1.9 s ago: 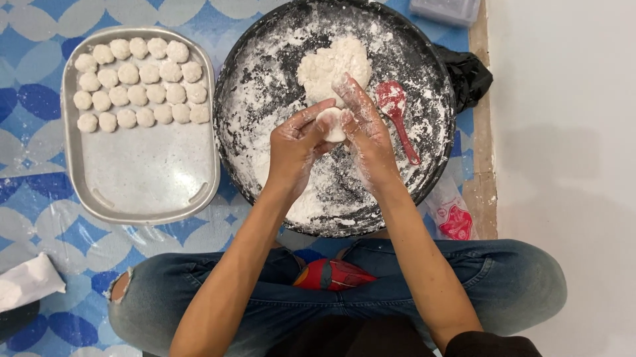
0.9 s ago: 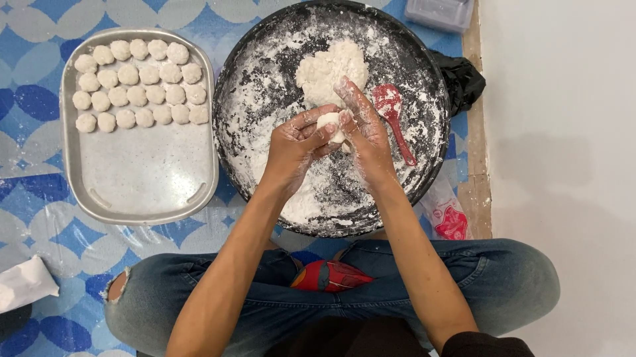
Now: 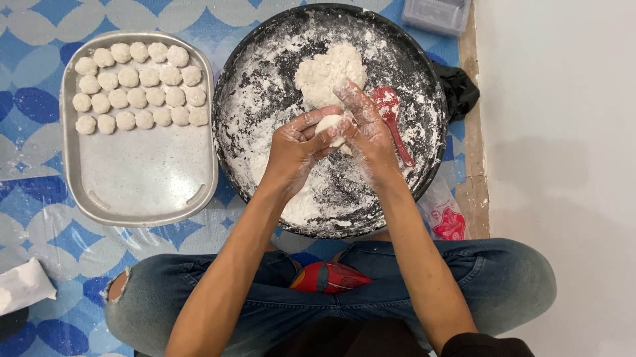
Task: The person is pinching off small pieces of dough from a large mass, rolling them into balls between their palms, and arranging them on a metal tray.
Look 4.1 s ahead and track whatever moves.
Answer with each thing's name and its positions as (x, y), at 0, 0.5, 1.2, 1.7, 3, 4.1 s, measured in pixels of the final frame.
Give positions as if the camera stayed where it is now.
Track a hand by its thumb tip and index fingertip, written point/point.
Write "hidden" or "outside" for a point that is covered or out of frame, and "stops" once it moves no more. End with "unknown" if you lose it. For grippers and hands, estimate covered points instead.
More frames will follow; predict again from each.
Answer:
left hand: (335, 131)/(331, 110) (323, 124)/(325, 110) (326, 132)/(326, 112) (327, 132)/(327, 116) (338, 139)/(341, 118) (320, 125)/(322, 107)
right hand: (339, 126)/(348, 85) (324, 127)/(352, 84) (341, 126)/(353, 86) (326, 111)/(354, 83) (330, 109)/(359, 81) (322, 125)/(354, 78)

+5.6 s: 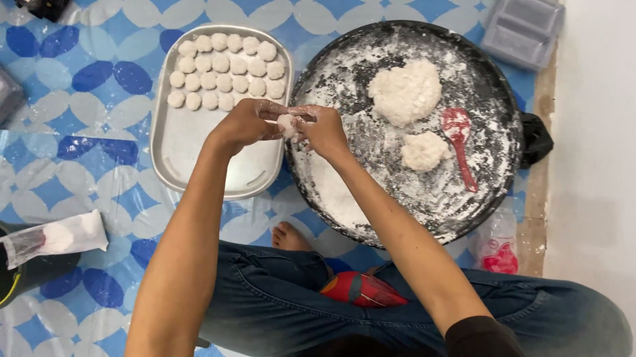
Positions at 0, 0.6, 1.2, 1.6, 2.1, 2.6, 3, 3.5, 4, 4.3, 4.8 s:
smaller dough lump: (424, 151) (424, 151) (424, 151) (424, 151) (424, 151) (428, 151) (428, 153) (436, 156) (433, 154) (436, 156) (439, 159)
left hand: (282, 127)/(282, 111) (270, 128)/(271, 120) (268, 133)/(268, 121) (263, 93)/(267, 88) (410, 128)/(398, 147) (407, 153)/(413, 146) (417, 166)/(430, 144) (420, 174)/(432, 124) (426, 165)/(434, 155) (432, 177)/(440, 153) (428, 175)/(441, 140)
right hand: (297, 122)/(292, 112) (289, 132)/(287, 126) (323, 137)/(324, 125) (462, 144)/(466, 138) (453, 164)/(456, 151) (416, 164)/(423, 148) (420, 163)/(422, 152) (432, 193)/(456, 152) (433, 173)/(437, 160) (436, 174)/(444, 159) (442, 176)/(462, 155)

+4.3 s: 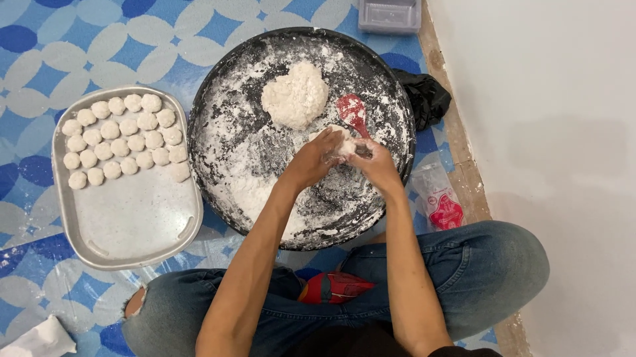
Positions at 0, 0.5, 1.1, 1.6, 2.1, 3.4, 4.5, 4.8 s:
smaller dough lump: (340, 142) (344, 144) (335, 138) (341, 143) (343, 141) (340, 138) (325, 142) (325, 142)
small pinched dough piece: hidden hidden hidden hidden hidden (366, 154) (307, 146) (290, 156)
left hand: (342, 163)/(343, 138) (342, 162)/(340, 126) (339, 156)/(341, 146) (332, 157)/(331, 114) (340, 154)/(333, 118) (338, 153)/(335, 126) (282, 161)/(300, 127) (282, 161)/(291, 106)
right hand: (347, 158)/(352, 142) (351, 159)/(364, 133) (357, 149)/(365, 142) (340, 185)/(350, 126) (342, 156)/(347, 145) (357, 161)/(364, 152) (310, 175)/(291, 153) (315, 173)/(291, 155)

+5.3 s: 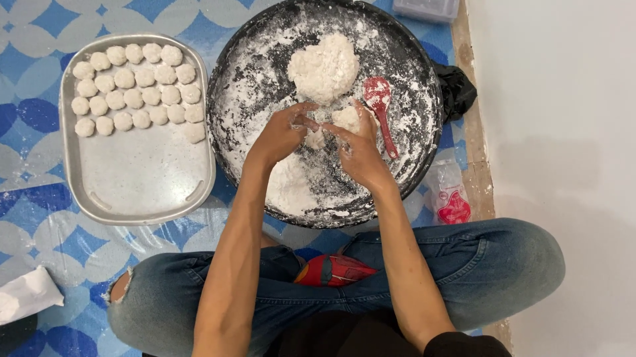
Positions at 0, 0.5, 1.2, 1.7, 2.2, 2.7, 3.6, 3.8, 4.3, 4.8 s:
small pinched dough piece: (315, 137) (324, 115) (327, 126) (333, 127) (329, 136) (330, 155) (347, 153) (352, 144) (352, 150) (342, 150)
left hand: (301, 133)/(318, 108) (304, 127)/(315, 89) (313, 128)/(322, 93) (323, 113)/(320, 79) (303, 106)/(307, 87) (313, 109)/(315, 88) (321, 104)/(323, 88) (338, 145)/(346, 131) (343, 153)/(346, 128) (329, 151)/(332, 122)
right hand: (346, 147)/(322, 126) (344, 151)/(322, 122) (353, 146)/(329, 113) (351, 145)/(343, 113) (322, 165)/(322, 127) (340, 176)/(328, 154) (345, 169)/(343, 152) (366, 154)/(371, 135) (362, 164)/(365, 146) (348, 159)/(353, 145)

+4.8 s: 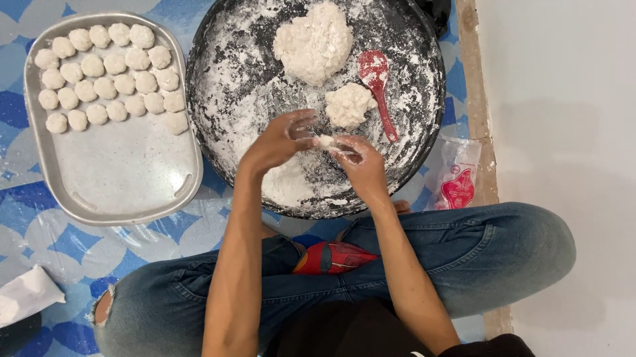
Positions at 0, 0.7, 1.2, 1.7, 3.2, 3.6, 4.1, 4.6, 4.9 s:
small pinched dough piece: (326, 143) (325, 146) (322, 147) (370, 141) (356, 148) (347, 155) (358, 144) (335, 148) (324, 152)
left hand: (312, 145)/(314, 112) (324, 144)/(298, 99) (322, 123)/(312, 89) (298, 97)/(291, 70) (310, 93)/(308, 72) (309, 97)/(307, 77) stops
right hand: (333, 152)/(338, 136) (333, 145)/(352, 98) (335, 161)/(329, 136) (343, 160)/(374, 143) (328, 158)/(371, 136) (306, 176)/(343, 151) (327, 148)/(372, 134) (306, 165)/(345, 142) (308, 171)/(338, 143)

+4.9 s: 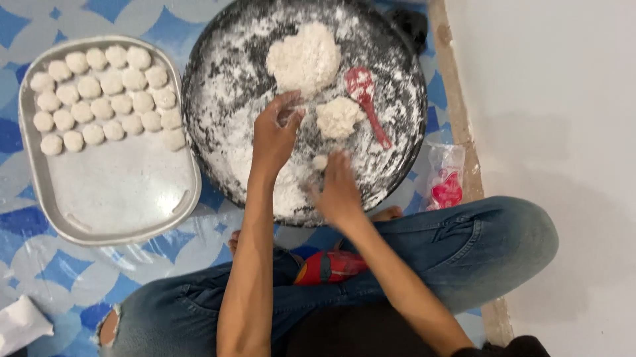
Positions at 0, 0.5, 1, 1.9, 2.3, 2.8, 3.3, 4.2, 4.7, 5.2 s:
small pinched dough piece: (320, 162) (322, 173) (340, 151) (314, 149) (307, 133) (313, 131) (294, 125) (318, 152) (338, 156) (337, 168)
left hand: (302, 110)/(298, 91) (301, 110)/(295, 91) (300, 111)/(297, 92) (298, 111)/(294, 90) (270, 112)/(268, 97) (337, 158)/(322, 131) (331, 137)/(288, 103) (355, 176)/(325, 152) (368, 176)/(331, 152) (376, 200)/(356, 170)
right hand: (305, 181)/(332, 152) (306, 190)/(333, 162) (309, 171)/(338, 148) (279, 183)/(302, 152) (281, 163)/(290, 130) (380, 131)/(382, 110) (359, 147)/(358, 138) (382, 135)/(390, 118) stops

